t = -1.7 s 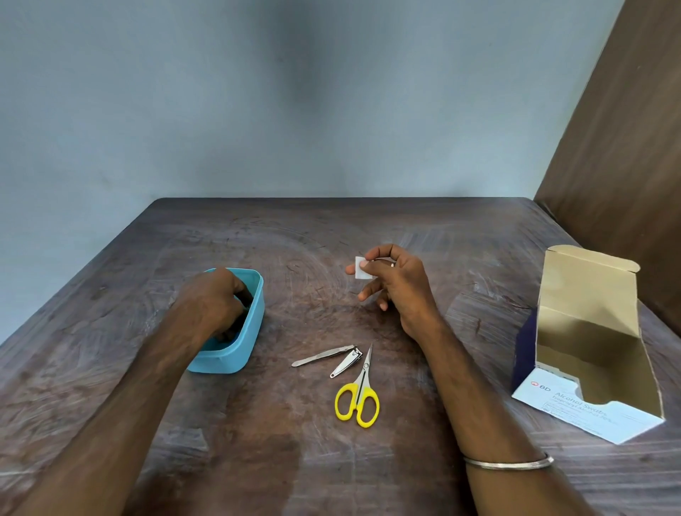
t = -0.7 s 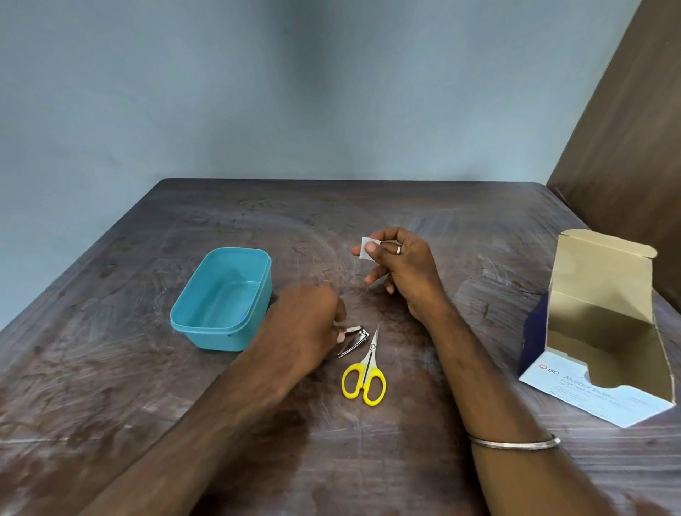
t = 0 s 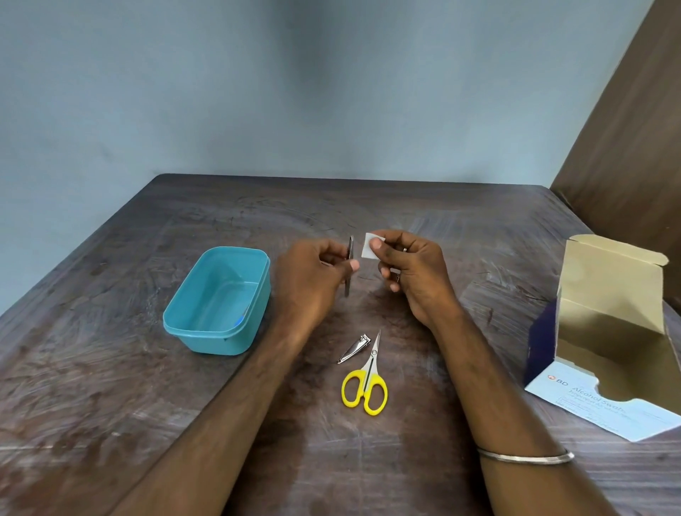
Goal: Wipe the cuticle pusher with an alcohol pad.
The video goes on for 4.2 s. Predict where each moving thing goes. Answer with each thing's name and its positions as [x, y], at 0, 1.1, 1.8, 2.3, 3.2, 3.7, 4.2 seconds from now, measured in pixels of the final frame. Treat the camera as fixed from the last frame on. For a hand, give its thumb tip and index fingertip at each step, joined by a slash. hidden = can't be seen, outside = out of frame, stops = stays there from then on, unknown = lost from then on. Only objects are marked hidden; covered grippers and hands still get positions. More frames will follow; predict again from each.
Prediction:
white alcohol pad: [372, 246] [360, 252] [356, 262] [365, 245] [386, 229] [391, 230] [358, 248]
metal tweezers: [349, 265] [356, 255] [352, 263] [361, 249] [349, 239] [357, 240] [352, 248]
left hand: [360, 261]/[357, 257] [350, 253]/[351, 230] [351, 243]/[347, 238] [347, 247]/[349, 239] [335, 242]/[339, 244] [340, 243]/[344, 242] [341, 245]/[344, 242]
right hand: [371, 244]/[372, 240] [359, 248]/[357, 240] [355, 252]/[351, 247] [368, 240]/[371, 233] [388, 229]/[393, 222] [396, 229]/[396, 219] [359, 252]/[357, 242]

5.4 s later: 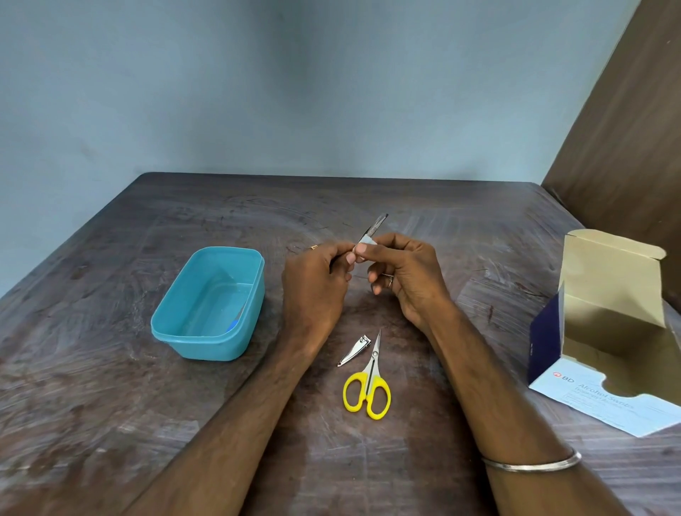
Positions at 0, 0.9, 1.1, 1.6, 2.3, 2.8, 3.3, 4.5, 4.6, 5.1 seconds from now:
white alcohol pad: [366, 244] [383, 230] [390, 227] [377, 235] [358, 246] [356, 245] [361, 249] [365, 239] [366, 237] [376, 230]
left hand: [350, 251]/[357, 241] [346, 259]/[356, 253] [348, 260]/[356, 251] [342, 256]/[352, 254] [337, 252]/[351, 248] [341, 262]/[354, 265] [347, 263]/[358, 261] [347, 255]/[354, 251] [348, 256]/[354, 253] [348, 257]/[359, 258]
right hand: [356, 251]/[365, 252] [377, 233]/[382, 234] [384, 229]/[387, 233] [369, 240]/[374, 243] [351, 252]/[355, 257] [357, 251]/[365, 222] [360, 251]/[361, 227] [358, 243]/[362, 248] [361, 242]/[365, 246] [369, 235]/[371, 238]

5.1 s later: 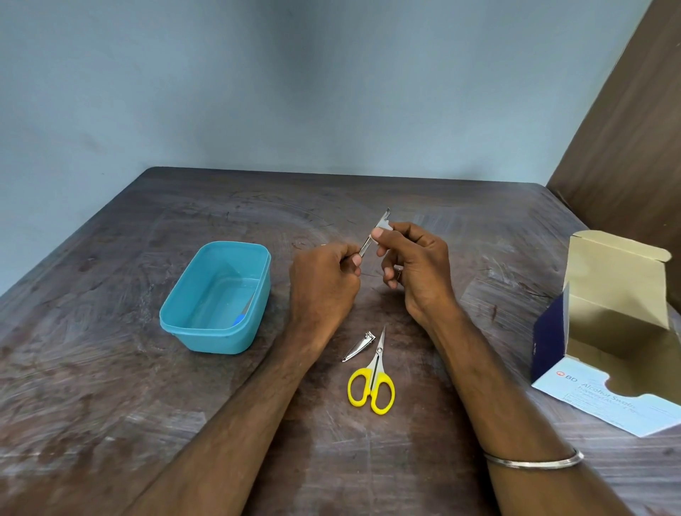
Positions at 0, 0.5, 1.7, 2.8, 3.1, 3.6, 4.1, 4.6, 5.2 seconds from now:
white alcohol pad: [382, 228] [398, 221] [360, 238] [360, 242] [374, 234] [361, 245] [347, 264] stops
metal tweezers: [373, 233] [380, 238] [365, 226] [365, 225] [379, 219] [367, 222] [344, 238] [338, 247] [337, 244]
left hand: [354, 254]/[364, 256] [357, 259]/[363, 252] [346, 250]/[360, 245] [345, 256]/[359, 253] [346, 247]/[356, 244] [329, 234]/[335, 236] [329, 228]/[328, 220] [327, 226]/[324, 215] [322, 227]/[323, 220]
right hand: [375, 233]/[377, 236] [390, 225]/[394, 230] [369, 233]/[366, 239] [359, 242]/[357, 236] [371, 231]/[364, 233] [359, 245]/[357, 239] [343, 266]/[345, 254] [341, 272]/[341, 261] [343, 268]/[339, 261]

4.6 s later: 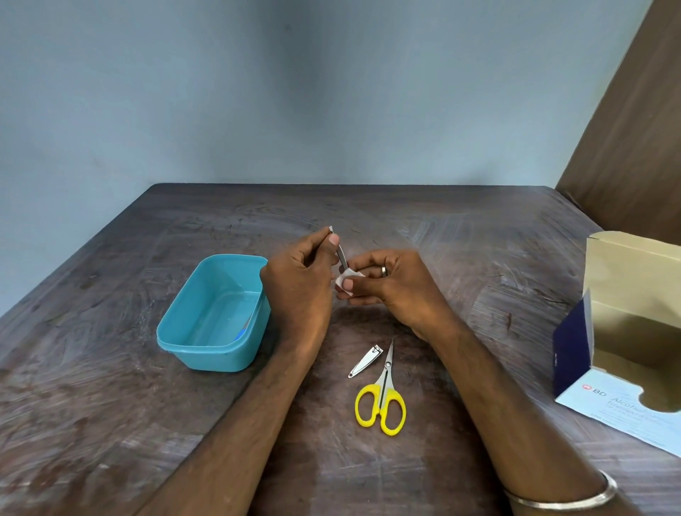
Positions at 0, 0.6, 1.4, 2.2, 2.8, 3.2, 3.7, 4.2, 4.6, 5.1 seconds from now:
white alcohol pad: [348, 280] [349, 275] [352, 284] [363, 251] [380, 242] [378, 244] [378, 242] [373, 244] [373, 240] [367, 245]
metal tweezers: [342, 256] [341, 254] [338, 255] [354, 245] [367, 244] [367, 246] [367, 244] [360, 244] [341, 242] [355, 264]
left hand: [330, 235]/[326, 224] [325, 237]/[326, 229] [322, 235]/[325, 229] [331, 234]/[331, 228] [330, 238]/[328, 227] [336, 243]/[334, 231] [341, 241]/[338, 231] [351, 243]/[352, 236] [336, 239]/[336, 229] [358, 249]/[340, 218]
right hand: [345, 282]/[345, 272] [348, 278]/[343, 272] [348, 288]/[345, 270] [360, 251]/[354, 254] [371, 243]/[368, 250] [368, 245]/[365, 241] [370, 245]/[365, 243] [367, 247]/[361, 243] [373, 239]/[368, 234] [372, 243]/[367, 245]

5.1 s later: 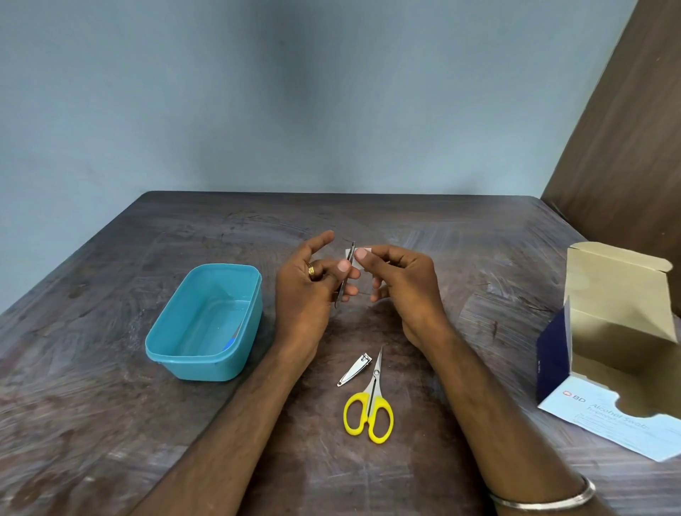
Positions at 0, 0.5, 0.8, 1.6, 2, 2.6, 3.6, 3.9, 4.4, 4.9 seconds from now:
white alcohol pad: [356, 254] [350, 256] [359, 253] [365, 251] [365, 250] [364, 252] [374, 254] [367, 253] [362, 262] [361, 262]
metal tweezers: [345, 273] [344, 275] [353, 276] [357, 267] [360, 268] [357, 269] [274, 241] [220, 303] [235, 325] [234, 326]
left hand: [348, 259]/[330, 228] [344, 258]/[330, 230] [351, 260]/[340, 237] [347, 273]/[360, 274] [372, 276]/[361, 263] [348, 269]/[365, 275] [285, 237]/[280, 240] [233, 303]/[221, 306] [220, 320]/[216, 317] [254, 276]/[267, 263]
right hand: [361, 253]/[357, 254] [361, 263]/[349, 256] [357, 255]/[352, 261] [365, 251]/[360, 253] [366, 249]/[362, 251] [364, 251]/[359, 251] [373, 252]/[373, 242] [384, 234]/[368, 247] [369, 259]/[365, 248] [368, 259]/[365, 248]

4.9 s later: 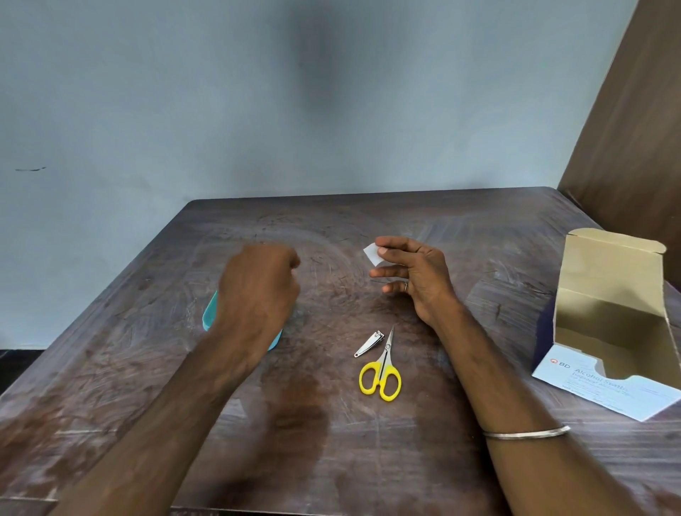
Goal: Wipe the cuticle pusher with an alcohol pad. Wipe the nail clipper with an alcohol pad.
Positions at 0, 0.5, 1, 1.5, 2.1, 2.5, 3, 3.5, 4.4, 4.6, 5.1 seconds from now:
white alcohol pad: [373, 253] [375, 254] [375, 252] [369, 256] [360, 269] [366, 263] [365, 265] [367, 260] [365, 255] [368, 252] [371, 245]
silver nail clipper: [369, 344] [372, 342] [359, 285] [361, 262] [355, 264] [364, 262] [363, 267] [362, 267] [362, 264] [364, 260] [363, 252]
left hand: [283, 265]/[293, 256] [379, 343]/[363, 335] [359, 281]/[362, 281] [359, 262]/[358, 251] [353, 256]/[355, 250] [366, 281]/[365, 251] [367, 283]/[363, 263] [361, 278]/[353, 247] [355, 273]/[358, 262] [358, 268]/[361, 264] [363, 262]/[364, 254]
right hand: [379, 251]/[377, 242] [378, 252]/[378, 244] [378, 248]/[377, 242] [368, 259]/[367, 255] [359, 267]/[359, 263] [363, 261]/[364, 252] [362, 260]/[361, 265] [365, 254]/[365, 264] [363, 253]/[364, 255] [367, 250]/[368, 251] [374, 245]/[372, 241]

